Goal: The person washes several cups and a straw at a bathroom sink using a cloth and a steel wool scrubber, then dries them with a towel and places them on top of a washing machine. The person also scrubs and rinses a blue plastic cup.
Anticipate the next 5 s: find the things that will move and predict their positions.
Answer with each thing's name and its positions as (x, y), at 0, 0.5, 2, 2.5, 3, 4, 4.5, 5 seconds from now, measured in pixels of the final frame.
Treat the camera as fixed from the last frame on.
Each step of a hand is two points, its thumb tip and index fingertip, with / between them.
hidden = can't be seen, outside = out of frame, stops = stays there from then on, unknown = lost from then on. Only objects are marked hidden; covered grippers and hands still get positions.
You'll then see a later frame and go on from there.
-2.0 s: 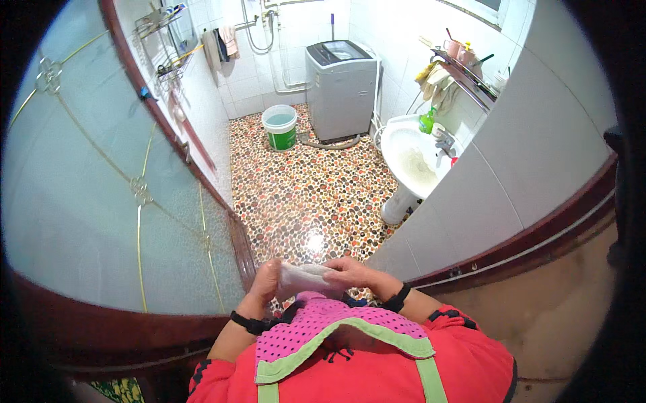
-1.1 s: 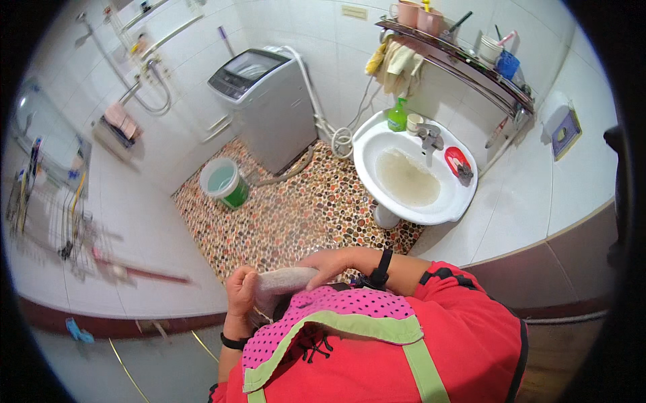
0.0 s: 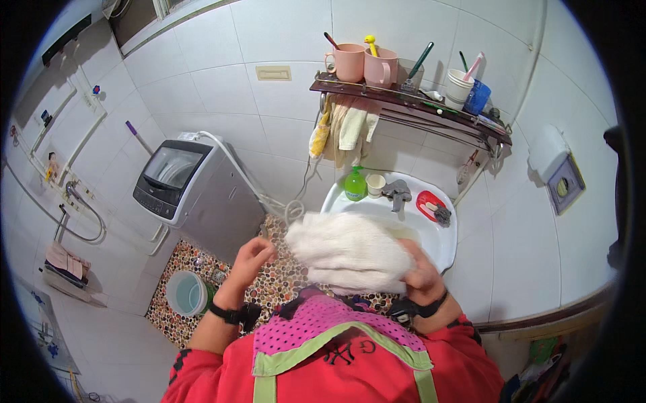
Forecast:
white towel: (348, 252) (440, 238) (346, 244) (300, 255) (267, 252) (299, 219) (308, 208) (298, 254)
peach plastic mug: (348, 62) (348, 62) (332, 195) (296, 205) (266, 206) (294, 178) (285, 188) (274, 218)
red and black toothbrush: (331, 41) (331, 41) (306, 197) (287, 167) (236, 209) (259, 170) (251, 172) (279, 184)
left hand: (271, 249)/(272, 250) (315, 75)/(312, 68) (297, 202)/(314, 215) (306, 176)/(298, 170) (249, 169)/(261, 187) (283, 197)/(289, 209) (278, 200)/(282, 212) (272, 170)/(277, 196)
right hand: (417, 280)/(371, 246) (498, 264)/(462, 191) (378, 205)/(368, 188) (341, 203)/(309, 185) (288, 221)/(277, 210) (315, 191)/(331, 180) (304, 202)/(326, 187) (315, 200)/(290, 193)

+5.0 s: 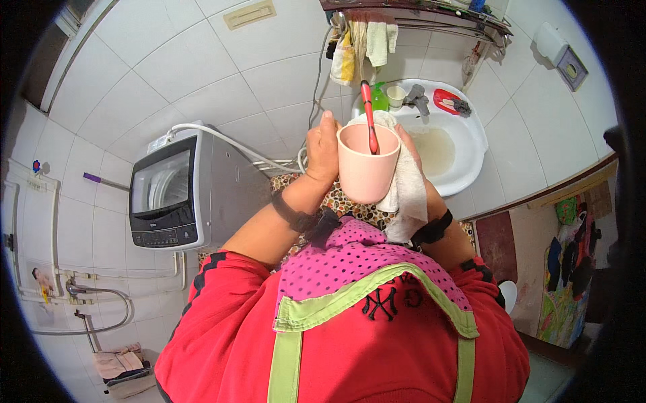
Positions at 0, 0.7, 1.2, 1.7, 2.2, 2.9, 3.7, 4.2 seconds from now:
white towel: (407, 189) (406, 213) (369, 196) (327, 182) (305, 172) (312, 159) (426, 191) (423, 167)
peach plastic mug: (367, 161) (374, 170) (320, 179) (199, 175) (167, 180) stops
red and black toothbrush: (369, 117) (342, 158) (296, 181) (177, 177) (153, 186) stops
left hand: (326, 111)/(342, 139) (336, 138)/(334, 144) (296, 176)/(297, 183) (201, 192)/(209, 197) (174, 192)/(178, 196) (222, 152)/(223, 151) outside outside
right hand: (399, 124)/(361, 128) (387, 142)/(359, 154) (349, 160)/(347, 167) (316, 165)/(316, 168) (297, 157)/(295, 158) (309, 147)/(305, 144) (440, 183)/(436, 171) (443, 155)/(431, 143)

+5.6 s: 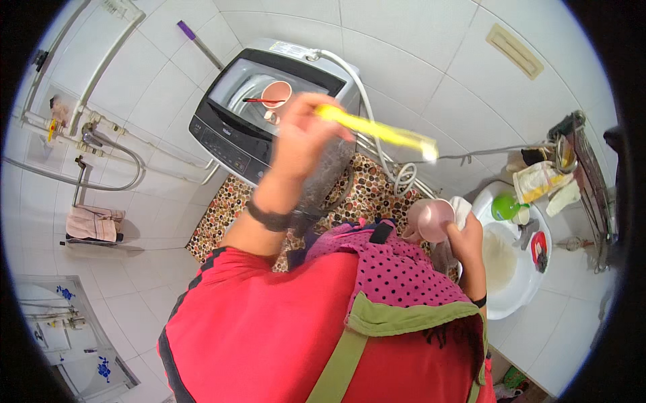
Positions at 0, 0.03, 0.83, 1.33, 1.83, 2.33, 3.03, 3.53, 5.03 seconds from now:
white towel: (454, 222) (455, 221) (440, 223) (445, 218) (452, 224) (454, 210) (427, 210) (466, 222) (460, 208)
light pink plastic mug: (431, 220) (433, 220) (418, 211) (431, 190) (454, 187) (438, 218) (471, 159) (454, 212) (467, 168)
yellow toothbrush: (376, 130) (346, 94) (261, 117) stops
left hand: (344, 136)/(345, 123) (299, 115)/(300, 105) (260, 123)/(252, 120) (387, 196)/(390, 175) (437, 193)/(430, 195) (438, 232)/(449, 210) (456, 185)/(457, 182) (439, 219)/(434, 201) (452, 183)/(456, 195)
right hand: (450, 223)/(454, 207) (451, 224)/(455, 209) (435, 217)/(439, 205) (450, 200)/(454, 187) (472, 199)/(472, 186) (451, 220)/(455, 199) (451, 174)/(436, 176) (467, 203)/(473, 195) (484, 182)/(484, 167)

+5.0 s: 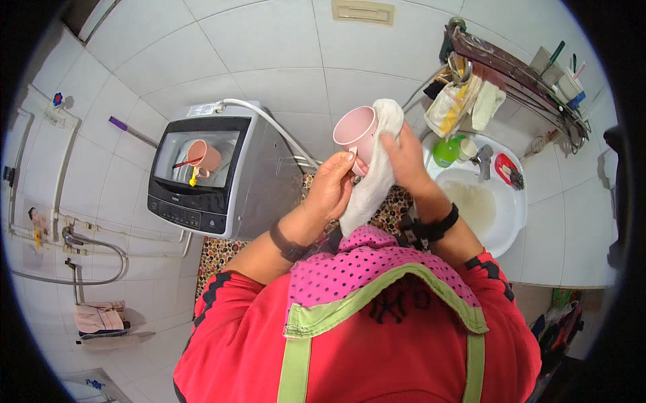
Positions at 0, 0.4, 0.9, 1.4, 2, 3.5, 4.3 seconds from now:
white towel: (373, 171) (370, 178) (384, 171) (379, 181) (383, 178) (373, 173) (382, 185)
light pink plastic mug: (356, 134) (355, 139) (364, 145) (357, 159) (358, 174) (347, 152) (338, 154)
left hand: (348, 154)/(358, 162) (349, 152)/(357, 163) (350, 152)/(363, 164) (347, 156)/(334, 117) (351, 160)/(347, 136) (337, 137)/(348, 132) (326, 152)/(319, 127)
right hand: (380, 137)/(380, 125) (374, 142)/(377, 127) (386, 141)/(386, 118) (382, 151)/(380, 128) (380, 146)/(382, 127) (357, 192)/(369, 163) (374, 168)/(378, 151)

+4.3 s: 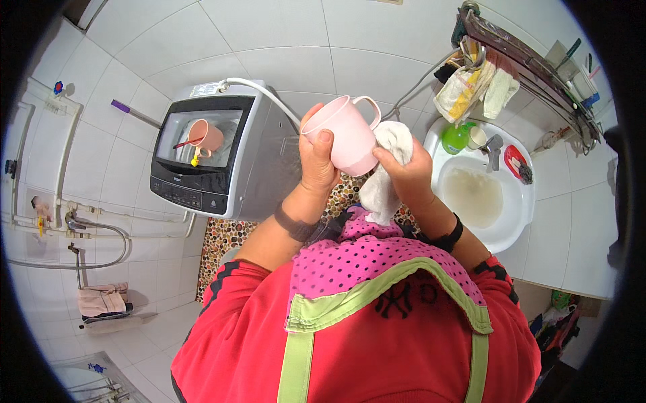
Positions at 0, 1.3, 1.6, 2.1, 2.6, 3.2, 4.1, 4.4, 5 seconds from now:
white towel: (387, 169) (397, 181) (371, 151) (363, 166) (366, 154) (357, 160) (385, 157) (382, 180) (385, 160)
light pink plastic mug: (341, 135) (304, 134) (326, 136) (320, 134) (328, 132) (332, 132) (339, 170) (331, 176) (341, 169)
left hand: (328, 132)/(323, 106) (247, 129)/(305, 93) (304, 148)/(319, 98) (299, 145)/(310, 97) (332, 151)/(312, 99) (290, 124)/(330, 109) (295, 131)/(358, 132) (282, 141)/(360, 133) (305, 136)/(357, 132)
right hand: (379, 151)/(384, 133) (434, 151)/(410, 148) (365, 180)/(371, 128) (362, 174)/(365, 131) (365, 159)/(373, 119) (358, 194)/(340, 173) (394, 167)/(375, 152) (390, 161)/(377, 154) (391, 184)/(376, 160)

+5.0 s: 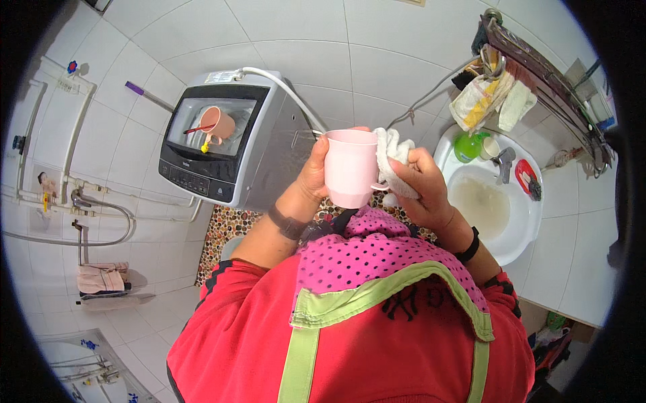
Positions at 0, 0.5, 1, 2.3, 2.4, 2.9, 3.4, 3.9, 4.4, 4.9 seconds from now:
white towel: (395, 163) (397, 189) (398, 165) (361, 150) (364, 152) (369, 147) (379, 150) (404, 190) (384, 131) (370, 163)
light pink plastic mug: (350, 167) (341, 142) (361, 163) (345, 110) (349, 114) (341, 116) (353, 118) (385, 139) (361, 114) (343, 110)
left hand: (316, 132)/(370, 131) (296, 111)/(361, 112) (329, 117)/(387, 134) (310, 107)/(357, 101) (314, 109)/(362, 103) (306, 114)/(343, 102) (338, 125)/(333, 107) (357, 120)/(366, 127) (348, 119)/(356, 130) (330, 131)/(337, 139)
right hand: (399, 187)/(386, 162) (416, 171)/(402, 158) (401, 177)/(386, 157) (371, 186)/(354, 163) (367, 187)/(353, 173) (373, 181)/(367, 164) (361, 178)/(384, 123) (403, 154)/(398, 118) (382, 158)/(364, 132) (402, 121)/(386, 111)

